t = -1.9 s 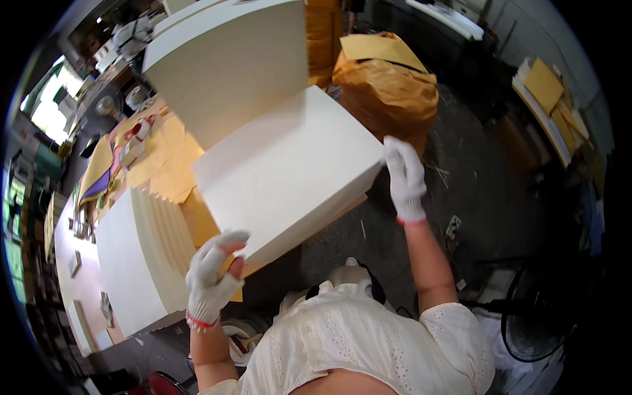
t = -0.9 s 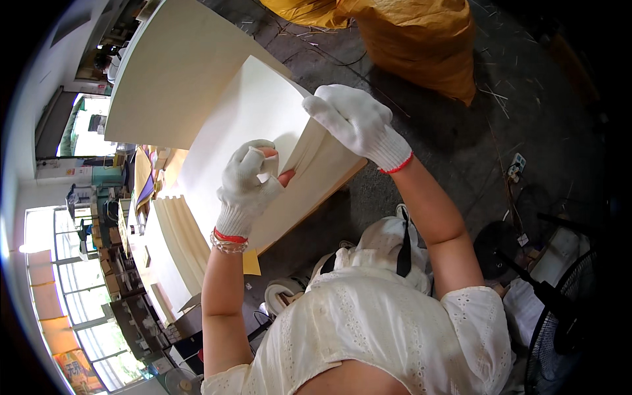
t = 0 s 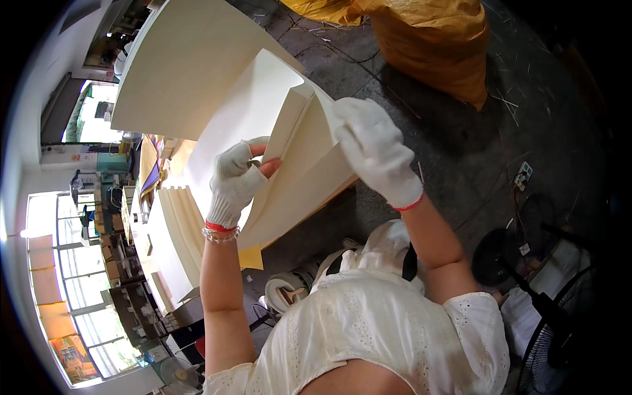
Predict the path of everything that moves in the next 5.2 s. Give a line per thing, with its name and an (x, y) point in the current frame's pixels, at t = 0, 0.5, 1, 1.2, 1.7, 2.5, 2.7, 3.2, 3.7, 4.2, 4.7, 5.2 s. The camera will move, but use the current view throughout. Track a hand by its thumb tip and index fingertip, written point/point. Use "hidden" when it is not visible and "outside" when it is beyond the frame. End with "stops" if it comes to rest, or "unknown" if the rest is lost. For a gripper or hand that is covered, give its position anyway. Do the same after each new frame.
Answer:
bundle of white paper sheets: (244, 130) (244, 130) (241, 142) (233, 146) (131, 222) (116, 217) (154, 238) (184, 231) (182, 234) (170, 255) stops
left hand: (273, 162)/(272, 147) (278, 162)/(276, 148) (293, 163)/(280, 137) (272, 167)/(263, 135) (132, 263)/(125, 262) (118, 246)/(86, 255) (137, 228)/(123, 218) (161, 238)/(163, 235) (158, 241)/(159, 236) (189, 294)/(182, 286) stops
right hand: (338, 133)/(335, 111) (350, 131)/(349, 109) (314, 168)/(298, 158) (320, 157)/(300, 139) (255, 245)/(232, 227) (176, 246)/(173, 223) (175, 247)/(172, 230) (182, 245)/(195, 222) (183, 247)/(192, 217) (206, 276)/(186, 256) (212, 275)/(189, 261) (210, 278)/(188, 261)

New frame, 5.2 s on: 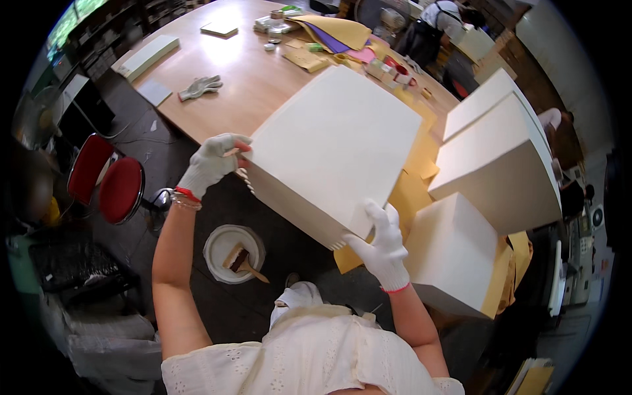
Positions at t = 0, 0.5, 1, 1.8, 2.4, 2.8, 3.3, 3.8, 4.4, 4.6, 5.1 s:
bundle of white paper sheets: (336, 143) (343, 128) stops
bundle of white paper sheets: (466, 252) (466, 252) (466, 252) (466, 252) (488, 269) (494, 270) (493, 268) (493, 268) (492, 268) stops
left hand: (242, 161)/(248, 149) (292, 175)/(299, 168) (477, 308)/(479, 295) (390, 171)/(385, 165) (473, 299)/(477, 294) (467, 295)/(481, 288) (465, 295)/(478, 286) (467, 297)/(478, 286) (466, 295)/(477, 284) (464, 293)/(475, 282) (476, 300)/(486, 291)
right hand: (346, 238)/(368, 202) (480, 306)/(488, 301) (490, 315)/(488, 304) (485, 312)/(483, 314) (504, 297)/(495, 301) (509, 299)/(496, 304) (506, 298)/(494, 305) (507, 299)/(495, 304) (508, 300)/(496, 307) (507, 299)/(495, 306) (475, 311)/(481, 306)

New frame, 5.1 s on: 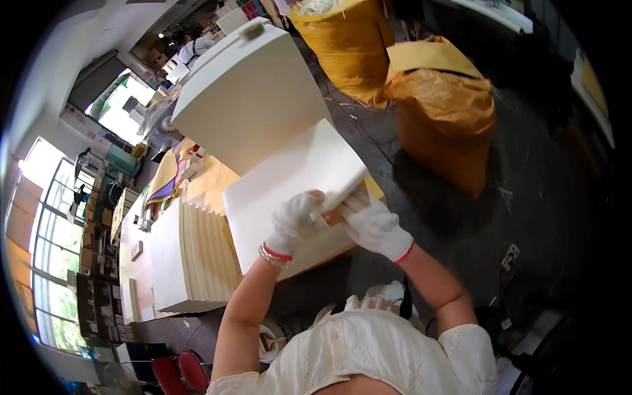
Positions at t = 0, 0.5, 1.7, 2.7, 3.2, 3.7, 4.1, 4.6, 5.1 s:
bundle of white paper sheets: (288, 186) (277, 193) (118, 219) (173, 258) (174, 257) (161, 272) (165, 269) (163, 268) (162, 258)
left hand: (330, 213)/(320, 198) (313, 206)/(312, 179) (109, 234)/(92, 233) (155, 261)/(157, 260) (153, 253)/(156, 253) (168, 310)/(162, 300) (171, 304)/(164, 295) (170, 307)/(167, 300) (161, 316)/(154, 311)
right hand: (349, 218)/(347, 206) (353, 212)/(342, 195) (218, 272)/(204, 240) (173, 270)/(189, 259) (173, 268)/(189, 257) (198, 299)/(184, 279) (198, 293)/(185, 279) (202, 296)/(190, 282) (207, 300)/(198, 284)

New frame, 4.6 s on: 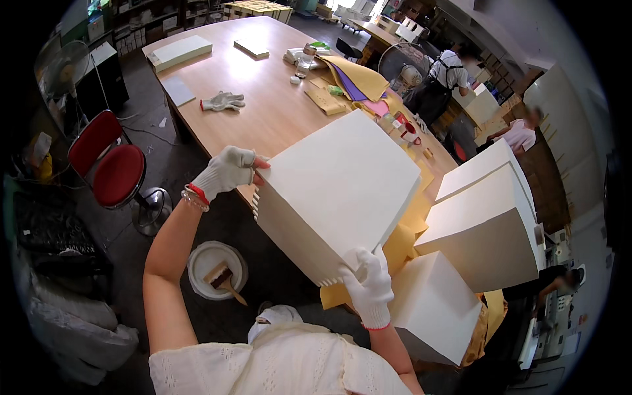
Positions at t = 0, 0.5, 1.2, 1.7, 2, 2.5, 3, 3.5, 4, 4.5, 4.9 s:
bundle of white paper sheets: (344, 180) (367, 183) stops
bundle of white paper sheets: (442, 306) (442, 306) (442, 306) (448, 300) (449, 299) (449, 300) (451, 302) (440, 303) (457, 234) (430, 192) (520, 214)
left hand: (254, 178)/(264, 170) (236, 171)/(238, 153) (442, 341)/(445, 340) (441, 339)/(447, 336) (431, 339)/(448, 333) (434, 340)/(448, 332) (437, 339)/(449, 330) (440, 344)/(456, 342) (467, 297)/(472, 281) (474, 212)/(467, 175) (518, 314)/(536, 296)
right hand: (343, 272)/(361, 254) (360, 297)/(374, 276) (456, 355)/(448, 356) (469, 342)/(465, 341) (474, 344)/(465, 344) (474, 344)/(463, 347) (474, 351)/(468, 352) (436, 356)/(444, 347) (438, 346)/(450, 337) (375, 332)/(400, 310) (429, 296)/(453, 268)

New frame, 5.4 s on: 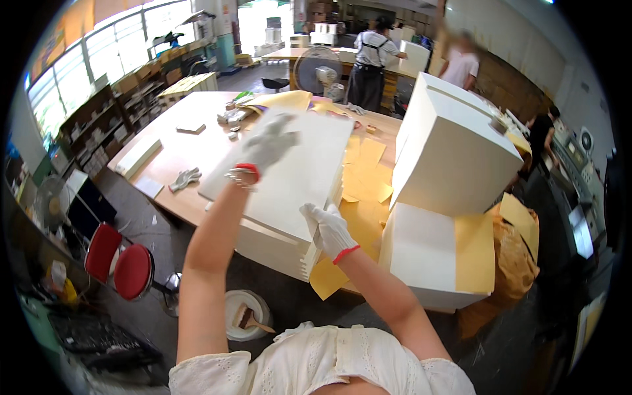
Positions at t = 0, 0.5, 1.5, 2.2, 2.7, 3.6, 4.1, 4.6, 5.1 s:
bundle of white paper sheets: (286, 173) (285, 182) (277, 185) (278, 175) stops
left hand: (295, 138)/(289, 118) (252, 152)/(250, 154) (210, 216)/(216, 205) (210, 222)/(208, 212) (242, 262)/(241, 259) (432, 279)/(438, 276) (446, 274)/(452, 270) (441, 281)/(449, 267) (444, 283)/(452, 268)
right hand: (306, 205)/(311, 200) (304, 215)/(327, 210) (299, 252)/(309, 223) (300, 257)/(308, 229) (324, 300)/(323, 290) (479, 286)/(477, 292) (487, 264)/(483, 270) stops

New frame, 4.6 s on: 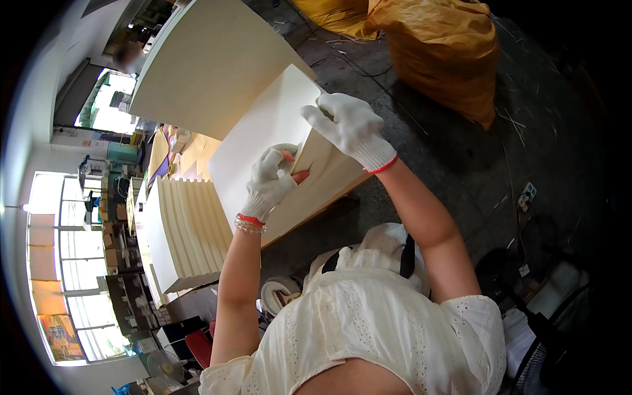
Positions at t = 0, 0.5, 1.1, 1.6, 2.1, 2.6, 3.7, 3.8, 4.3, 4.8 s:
bundle of white paper sheets: (267, 136) (268, 137) (277, 146) (264, 146) (168, 178) (155, 179) (111, 269) (113, 166) (136, 228) (170, 233)
left hand: (303, 176)/(288, 161) (306, 175)/(290, 159) (317, 171)/(306, 152) (298, 148)/(290, 125) (167, 219)/(149, 222) (140, 221)/(130, 220) (106, 276)/(99, 282) (99, 264)/(85, 272) (119, 216)/(102, 212) (170, 285)/(164, 276)
right hand: (305, 113)/(326, 120) (305, 113)/(330, 122) (337, 152)/(333, 138) (340, 156)/(326, 135) (282, 220)/(268, 195) (277, 239)/(253, 222) (197, 252)/(171, 218) (174, 250)/(156, 219) (162, 237)/(160, 234) (177, 268)/(172, 253)

